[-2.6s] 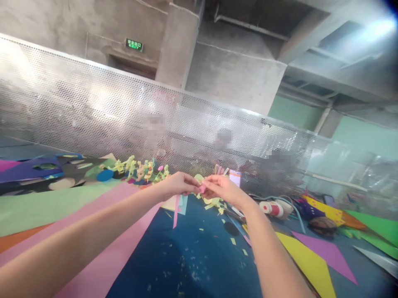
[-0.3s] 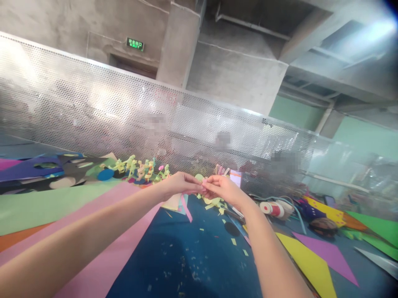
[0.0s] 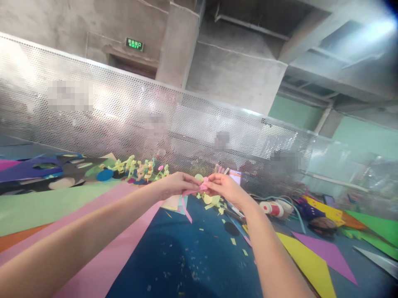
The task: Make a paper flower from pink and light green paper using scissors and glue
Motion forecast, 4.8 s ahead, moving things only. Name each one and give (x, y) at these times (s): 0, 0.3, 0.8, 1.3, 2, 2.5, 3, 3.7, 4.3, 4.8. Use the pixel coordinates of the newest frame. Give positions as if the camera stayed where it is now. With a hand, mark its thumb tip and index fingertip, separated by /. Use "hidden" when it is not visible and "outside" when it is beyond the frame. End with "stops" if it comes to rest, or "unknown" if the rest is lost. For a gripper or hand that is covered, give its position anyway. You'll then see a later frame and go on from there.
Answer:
pink paper strip: (201, 188) (201, 188) (203, 187) (200, 189) (202, 194) (206, 229) (203, 266) (199, 272) (196, 272) (195, 273)
left hand: (203, 189)/(204, 188) (203, 188)/(203, 186) (205, 186)/(202, 189) (205, 184)/(202, 189) (206, 196)/(205, 197) (217, 226)/(216, 234) (207, 251)/(206, 261) (204, 249)/(202, 254) (205, 252)/(203, 257) (206, 254)/(204, 260)
right hand: (204, 183)/(206, 184) (204, 184)/(206, 184) (203, 181)/(204, 184) (202, 181)/(202, 185) (202, 187)/(202, 194) (223, 219)/(221, 227) (208, 243)/(206, 251) (205, 249)/(204, 256) (205, 252)/(206, 260) (208, 251)/(205, 252)

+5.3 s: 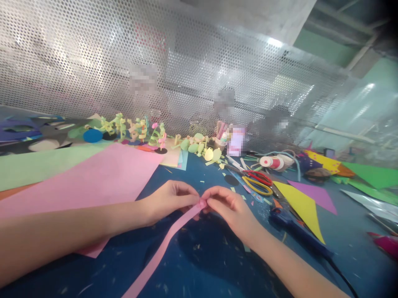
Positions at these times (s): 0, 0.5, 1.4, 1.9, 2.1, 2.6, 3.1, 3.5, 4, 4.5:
pink paper strip: (192, 213) (191, 212) (192, 214) (193, 215) (193, 214) (188, 213) (216, 201) (214, 203) (217, 200) (218, 200)
right hand: (207, 199)/(202, 200) (204, 199)/(203, 198) (202, 201)/(201, 201) (203, 200)/(201, 200) (206, 198)/(203, 195) (201, 207)/(200, 206) (201, 198)/(204, 199) (202, 200)/(206, 199) (203, 197)/(204, 198) (204, 195)/(204, 197)

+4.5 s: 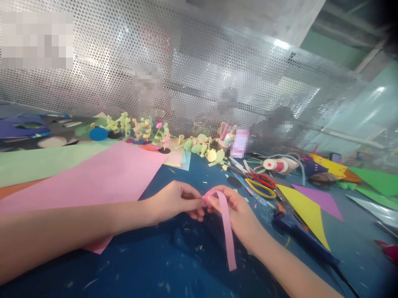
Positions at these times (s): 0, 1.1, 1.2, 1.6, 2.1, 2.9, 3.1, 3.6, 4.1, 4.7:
pink paper strip: (222, 201) (223, 201) (224, 202) (224, 201) (225, 201) (223, 200) (222, 201) (221, 203) (220, 203) (210, 200)
left hand: (208, 201)/(208, 210) (209, 202)/(208, 211) (209, 202)/(208, 211) (208, 204)/(207, 213) (208, 206)/(207, 211) (208, 203)/(208, 205) (207, 203)/(207, 205) (205, 204)/(206, 209) (206, 204)/(207, 209) (205, 200)/(204, 202)

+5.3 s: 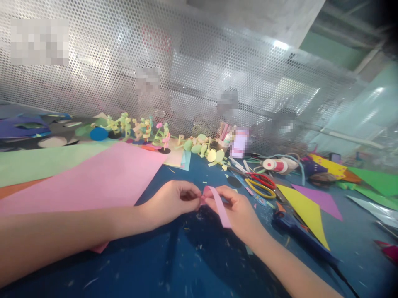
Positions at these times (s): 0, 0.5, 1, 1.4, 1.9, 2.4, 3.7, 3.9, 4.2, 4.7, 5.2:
pink paper strip: (214, 195) (205, 191) (206, 191) (207, 191) (209, 198) (206, 197) (204, 200) stops
left hand: (204, 202)/(204, 205) (205, 203)/(203, 206) (205, 200)/(204, 204) (204, 200)/(204, 205) (205, 195)/(207, 198) (205, 196)/(208, 201) (205, 194)/(206, 201) (205, 194)/(206, 203) (206, 198)/(206, 202) (206, 199)/(205, 200) (205, 196)/(204, 196)
right hand: (207, 201)/(203, 195) (207, 201)/(206, 202) (209, 199)/(205, 198) (210, 200)/(207, 199) (210, 195)/(208, 199) (209, 196)/(206, 194) (209, 197)/(210, 195) (209, 198)/(210, 194) (209, 197)/(210, 195) (209, 198)/(211, 196) (207, 205)/(203, 203)

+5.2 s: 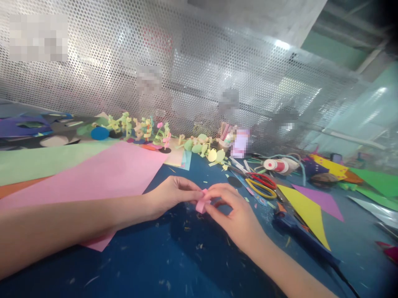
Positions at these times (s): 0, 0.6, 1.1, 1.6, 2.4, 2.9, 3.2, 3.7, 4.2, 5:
pink paper strip: (202, 201) (214, 203) (202, 204) (210, 211) (219, 206) (211, 197) (216, 193) (220, 191) (218, 188) (205, 192)
left hand: (205, 195)/(205, 196) (206, 201)/(208, 196) (206, 200)/(208, 197) (206, 203)/(207, 202) (206, 202)/(205, 209) (208, 205)/(204, 211) (210, 204)/(209, 208) (208, 201)/(207, 207) stops
right hand: (207, 204)/(204, 202) (208, 200)/(210, 199) (210, 199)/(213, 200) (211, 197)/(212, 199) (210, 195)/(210, 198) (210, 196)/(215, 197) (211, 194)/(219, 195) (211, 194)/(213, 200) (211, 195)/(225, 202) (209, 199)/(209, 201)

